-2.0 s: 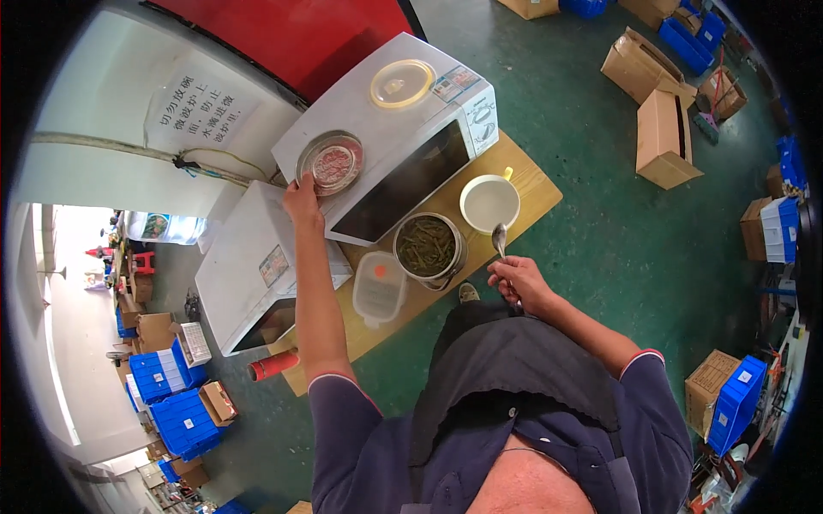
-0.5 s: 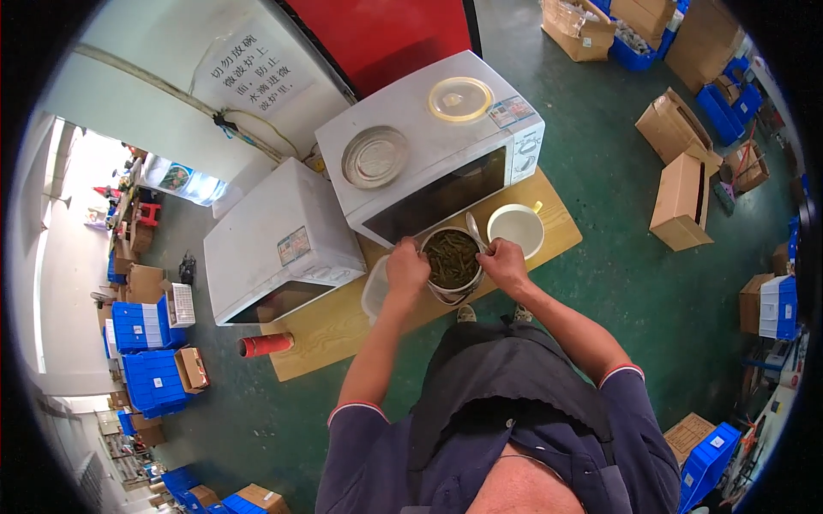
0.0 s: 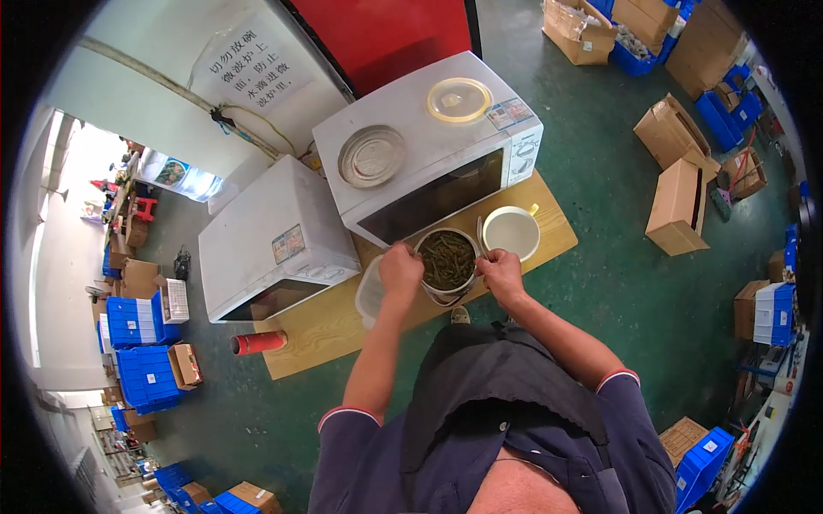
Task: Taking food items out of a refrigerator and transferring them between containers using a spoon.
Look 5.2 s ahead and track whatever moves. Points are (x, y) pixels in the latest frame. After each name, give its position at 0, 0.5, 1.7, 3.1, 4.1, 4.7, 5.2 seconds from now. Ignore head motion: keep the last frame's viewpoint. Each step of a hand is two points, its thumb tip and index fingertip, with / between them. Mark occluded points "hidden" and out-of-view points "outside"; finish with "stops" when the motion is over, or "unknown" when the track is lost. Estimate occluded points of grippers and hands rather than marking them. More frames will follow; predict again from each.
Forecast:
steel bowl of green beans: (446, 260) (447, 261) (442, 258) (349, 147) (364, 235) (425, 269) (426, 262)
metal spoon: (481, 240) (485, 248) (486, 247) (499, 288) (460, 242) (466, 269) hidden
left hand: (417, 255)/(410, 255) (416, 256)/(410, 258) (417, 253)/(418, 237) (319, 163)/(318, 157) (343, 246)/(343, 227) (401, 271)/(399, 254) (401, 266)/(399, 251)
right hand: (477, 261)/(479, 266) (481, 266)/(478, 265) (478, 266)/(477, 268) (510, 310)/(501, 299) (482, 274)/(470, 254) (474, 283)/(466, 271) (463, 300)/(462, 298)

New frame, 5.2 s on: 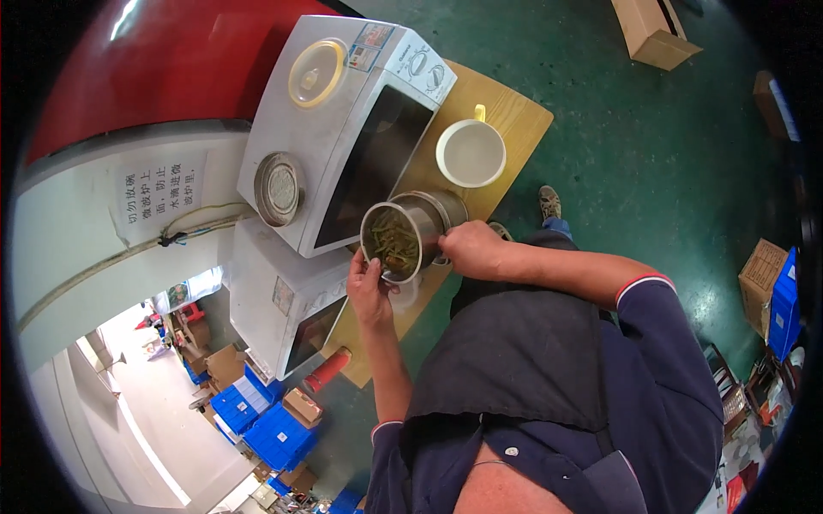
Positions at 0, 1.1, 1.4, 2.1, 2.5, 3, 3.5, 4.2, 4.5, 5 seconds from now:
steel bowl of green beans: (399, 240) (390, 247) (388, 249) (374, 244) (276, 293) (281, 296) (355, 256) (391, 241) (394, 249) (395, 253)
metal spoon: hidden hidden hidden (428, 236) (405, 238) (373, 227) (413, 222) (435, 255) (438, 216) hidden
left hand: (375, 261)/(368, 246) (369, 264)/(362, 247) (368, 268)/(361, 250) (355, 266)/(348, 248) (269, 327)/(273, 302) (268, 323)/(270, 306) (345, 276)/(337, 258) (371, 262)/(362, 246) (373, 265)/(366, 248) (375, 267)/(367, 251)
right hand: (455, 255)/(455, 253) (449, 244)/(436, 239) (451, 248)/(443, 246) (450, 247)/(439, 246) (437, 247)/(420, 241) (427, 252)/(402, 229) (442, 240)/(425, 230) (453, 255)/(440, 253) (452, 228)/(437, 221) (449, 236)/(436, 235)

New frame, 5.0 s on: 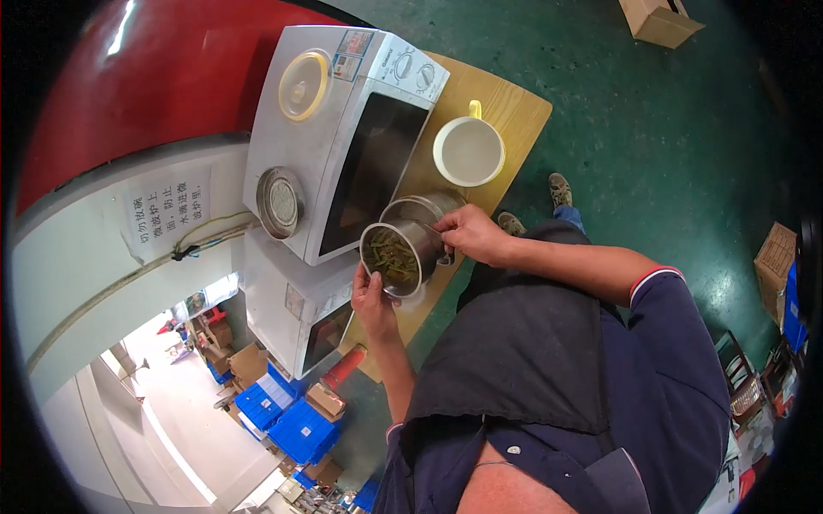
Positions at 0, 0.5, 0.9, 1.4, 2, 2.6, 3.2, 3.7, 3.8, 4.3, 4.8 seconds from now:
steel bowl of green beans: (397, 257) (400, 256) (397, 257) (346, 262) (260, 283) (369, 260) (386, 253) (267, 216) (267, 211) (267, 203) (267, 203)
metal spoon: hidden hidden hidden (431, 228) (430, 225) (402, 226) (421, 224) (433, 223) (433, 224) (433, 222) (431, 215)
left hand: (378, 273)/(371, 256) (379, 273)/(371, 254) (376, 274)/(368, 257) (334, 285)/(328, 269) (259, 316)/(258, 301) (345, 282)/(340, 261) (363, 274)/(355, 256) (264, 248)/(257, 237) (263, 240)/(256, 232) (265, 239)/(263, 233) (385, 231)/(380, 222)
right hand: (448, 239)/(437, 237) (447, 233)/(436, 232) (447, 244)/(436, 243) (457, 238)/(445, 235) (456, 241)/(440, 231) (427, 242)/(411, 228) (456, 249)/(450, 243) (462, 236)/(451, 229) (462, 236)/(451, 228) (467, 234)/(454, 224) (451, 220)/(443, 213)

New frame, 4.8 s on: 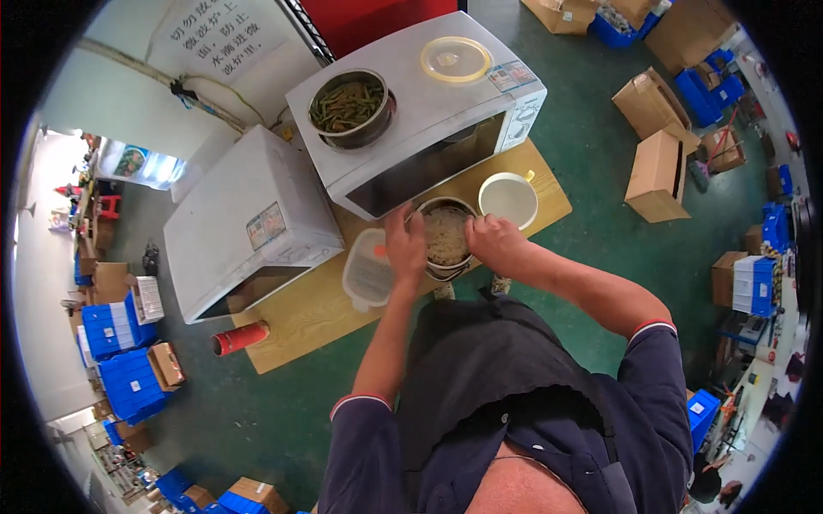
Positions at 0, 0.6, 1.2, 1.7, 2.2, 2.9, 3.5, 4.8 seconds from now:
metal spoon: (466, 226) (463, 221) (448, 212) (462, 244) (456, 225) (452, 223) (454, 225) (482, 218)
right hand: (482, 239)/(479, 231) (485, 232)/(486, 230) (470, 229)/(470, 225) (492, 270)/(486, 251) (484, 246)/(481, 238) (481, 240)/(481, 240) (478, 238)/(477, 234) (495, 214)/(490, 217)

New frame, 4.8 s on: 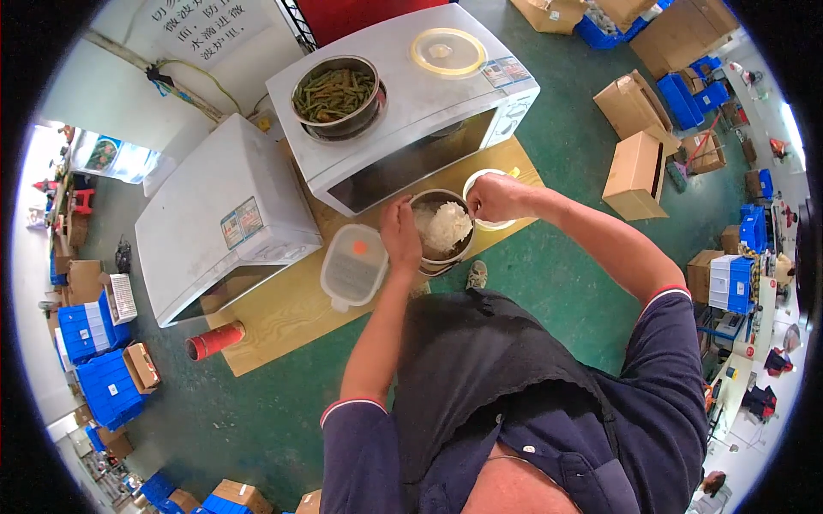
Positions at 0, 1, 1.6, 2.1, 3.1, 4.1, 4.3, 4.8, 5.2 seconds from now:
metal spoon: (468, 216) (508, 201) (512, 186) (450, 215) (451, 218) (455, 214) (458, 213) (447, 220) (450, 221)
right hand: (482, 213)/(476, 215) (520, 205)/(517, 203) (535, 204)/(528, 198) (478, 234)/(477, 233) (478, 233)/(476, 230) (476, 217)/(476, 214) (480, 221)/(479, 218) (466, 234)/(469, 228) (454, 235)/(455, 231)

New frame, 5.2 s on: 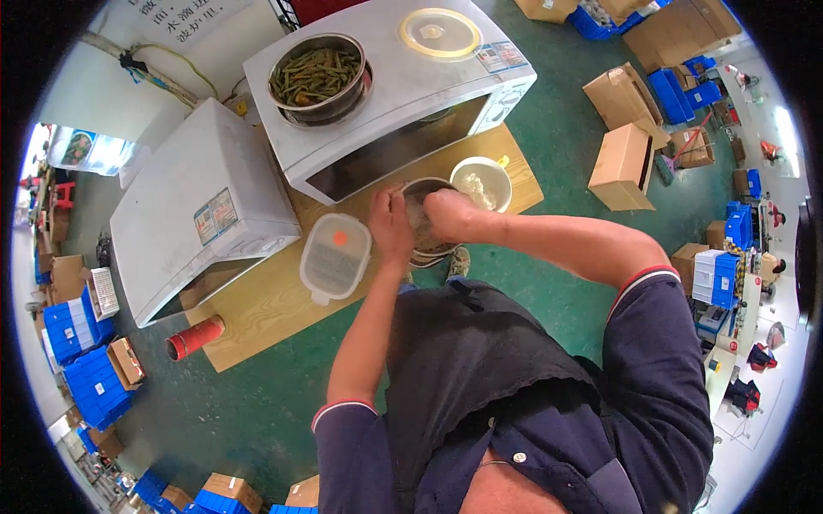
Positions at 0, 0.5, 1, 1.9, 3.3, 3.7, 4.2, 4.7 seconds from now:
metal spoon: (436, 212) (440, 213) (444, 215) (459, 211) (488, 195) (497, 201) (497, 180) (497, 175)
right hand: (439, 227)/(440, 222) (437, 220)/(435, 218) (459, 213)/(458, 217) (478, 214)/(473, 214) (509, 200)/(505, 201) (516, 212)/(512, 211) (510, 205)/(509, 198) (512, 196)/(511, 194)

